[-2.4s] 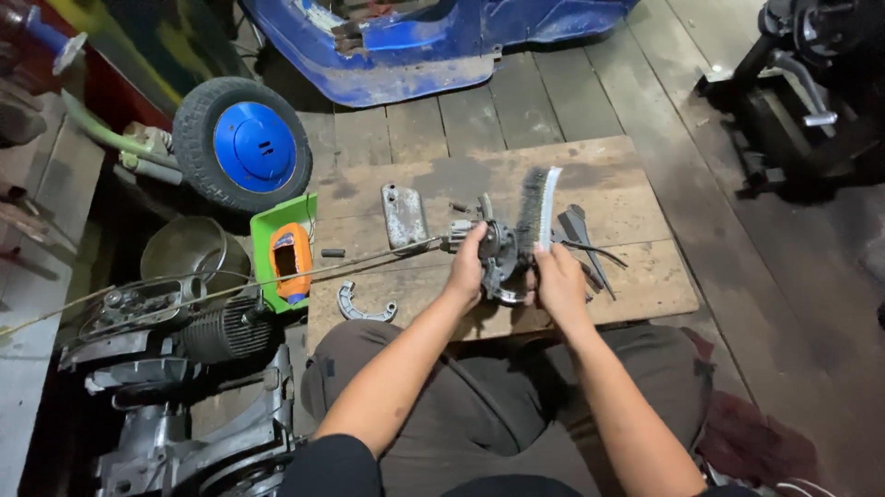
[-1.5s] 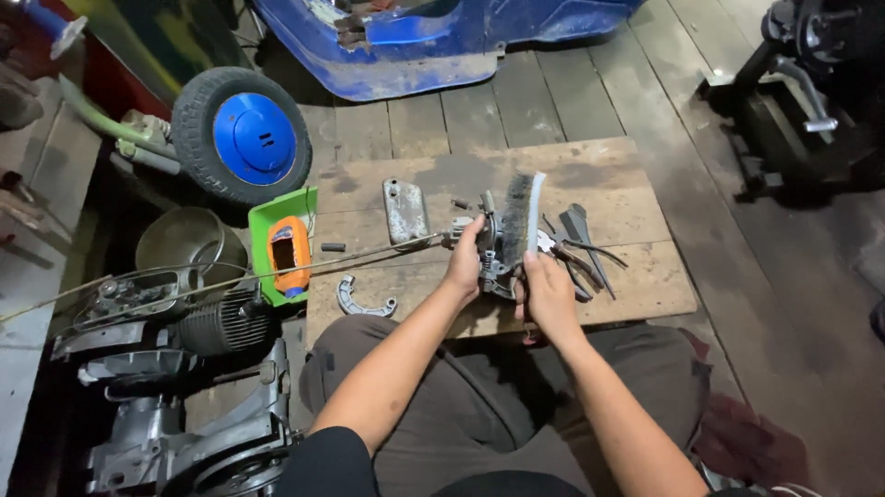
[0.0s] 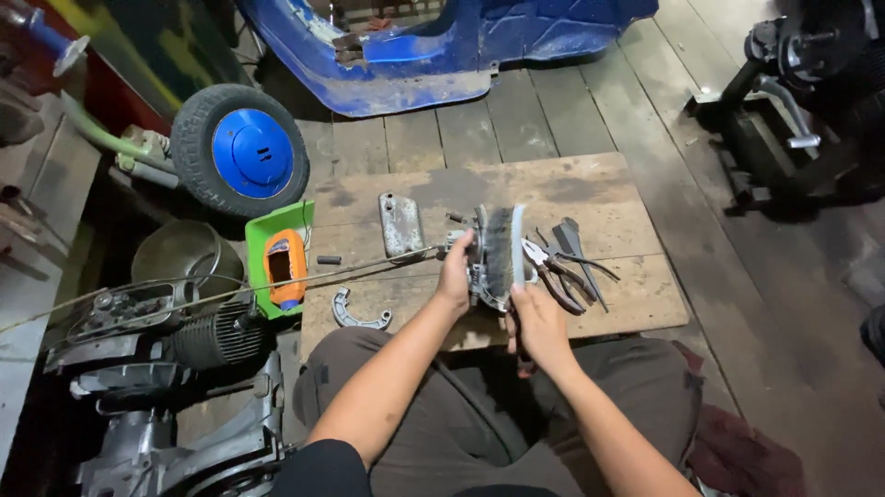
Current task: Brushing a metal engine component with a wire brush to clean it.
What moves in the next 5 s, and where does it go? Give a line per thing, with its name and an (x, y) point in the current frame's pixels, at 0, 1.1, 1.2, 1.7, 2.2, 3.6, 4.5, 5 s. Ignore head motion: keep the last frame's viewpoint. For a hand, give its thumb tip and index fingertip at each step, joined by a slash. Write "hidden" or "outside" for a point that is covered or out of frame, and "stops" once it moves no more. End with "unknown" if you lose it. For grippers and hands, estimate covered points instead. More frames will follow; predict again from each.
wire brush: (516, 268) (511, 261) (501, 267) (509, 272) (495, 272) (511, 256) (503, 268) (509, 271)
left hand: (471, 228)/(489, 232) (462, 222)/(482, 227) (458, 220)/(477, 225) (457, 220)/(477, 224) (447, 219)/(467, 219) (462, 222)/(483, 228) (455, 219)/(469, 221) (465, 220)/(480, 225)

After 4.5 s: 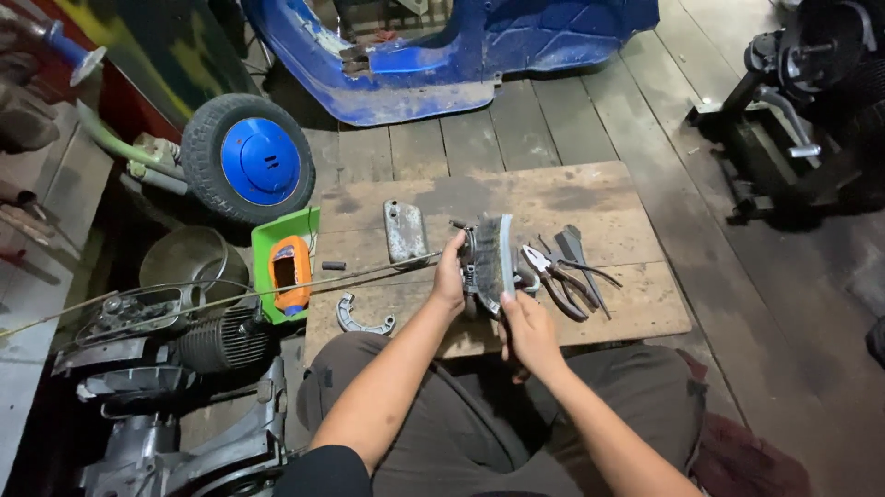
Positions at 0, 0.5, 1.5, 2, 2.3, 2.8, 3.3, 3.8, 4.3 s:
wire brush: (505, 275) (511, 278) (514, 272) (508, 279) (509, 278) (499, 290) (512, 269) (528, 250) (521, 261)
left hand: (459, 228)/(472, 230) (468, 228)/(483, 234) (466, 230)/(479, 231) (462, 229)/(476, 230) (458, 228)/(471, 229) (450, 228)/(462, 228) (464, 236)/(477, 239) (478, 240)/(488, 240) (479, 238)/(487, 239)
right hand: (506, 295)/(500, 322) (516, 300)/(509, 322) (515, 294)/(513, 320) (509, 307)/(518, 330) (512, 304)/(521, 323) (505, 317)/(517, 339) (509, 293)/(516, 313) (527, 272)/(529, 299) (520, 284)/(521, 301)

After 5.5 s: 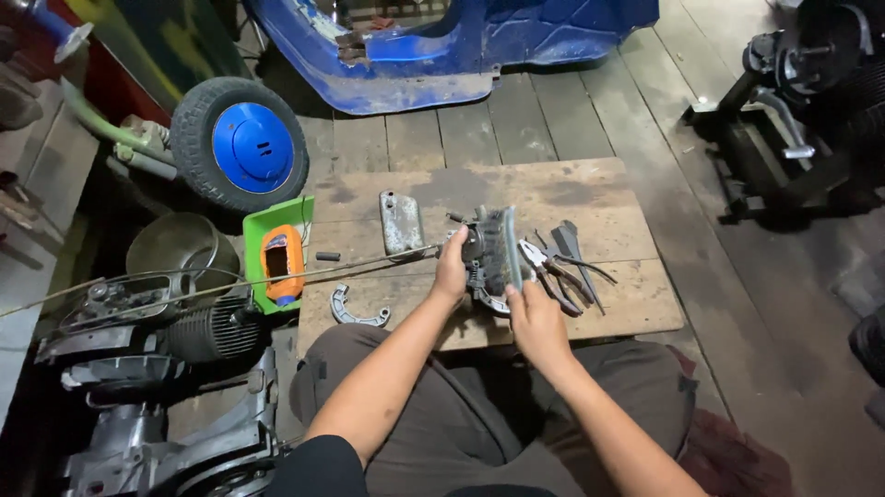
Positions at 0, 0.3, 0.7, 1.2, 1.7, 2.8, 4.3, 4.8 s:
wire brush: (510, 264) (522, 247) (515, 254) (508, 269) (517, 254) (513, 261) (522, 255) (517, 262)
right hand: (511, 290)/(516, 309) (520, 273)/(526, 293) (512, 277)/(518, 298) (507, 293)/(515, 313) (515, 277)/(520, 298) (510, 284)/(515, 303) (521, 278)/(527, 302) (516, 287)/(525, 308)

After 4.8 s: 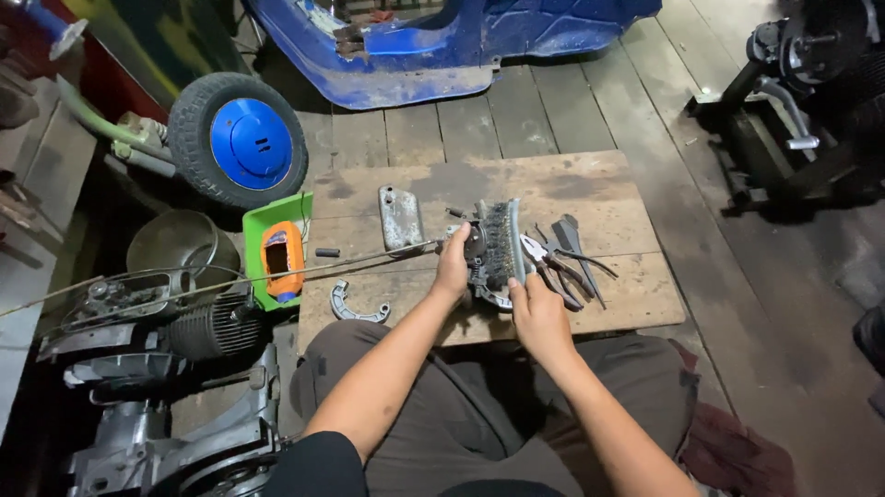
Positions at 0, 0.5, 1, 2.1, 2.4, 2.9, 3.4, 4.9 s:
wire brush: (514, 258) (509, 263) (516, 252) (508, 256) (503, 256) (505, 258) (519, 248) (529, 243)
left hand: (469, 223)/(476, 226) (445, 218)/(454, 218) (462, 225)/(469, 224) (457, 224)/(466, 223) (464, 214)/(471, 215) (450, 219)/(465, 221) (470, 219)/(473, 221) (484, 232)/(494, 235)
right hand: (513, 283)/(522, 305) (509, 288)/(518, 310) (514, 276)/(523, 299) (506, 282)/(514, 303) (500, 282)/(508, 303) (502, 285)/(511, 304) (519, 272)/(525, 293) (526, 268)/(528, 287)

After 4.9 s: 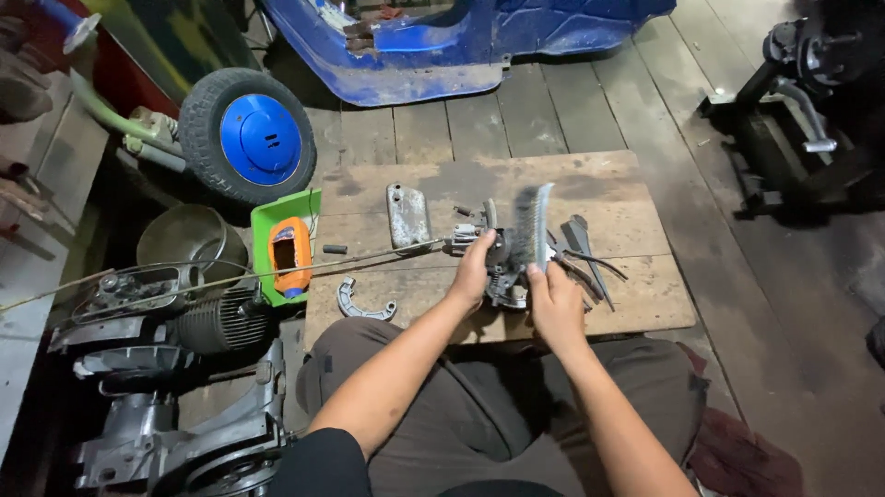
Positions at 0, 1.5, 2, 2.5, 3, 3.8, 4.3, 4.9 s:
wire brush: (538, 243) (556, 231) (548, 233) (567, 231) (551, 233) (543, 233) stops
right hand: (534, 269)/(536, 288) (551, 252)/(541, 279) (541, 258)/(530, 281) (566, 248)/(549, 273) (546, 253)/(536, 280) (547, 257)/(541, 281) (546, 259)/(537, 287) (538, 258)/(528, 285)

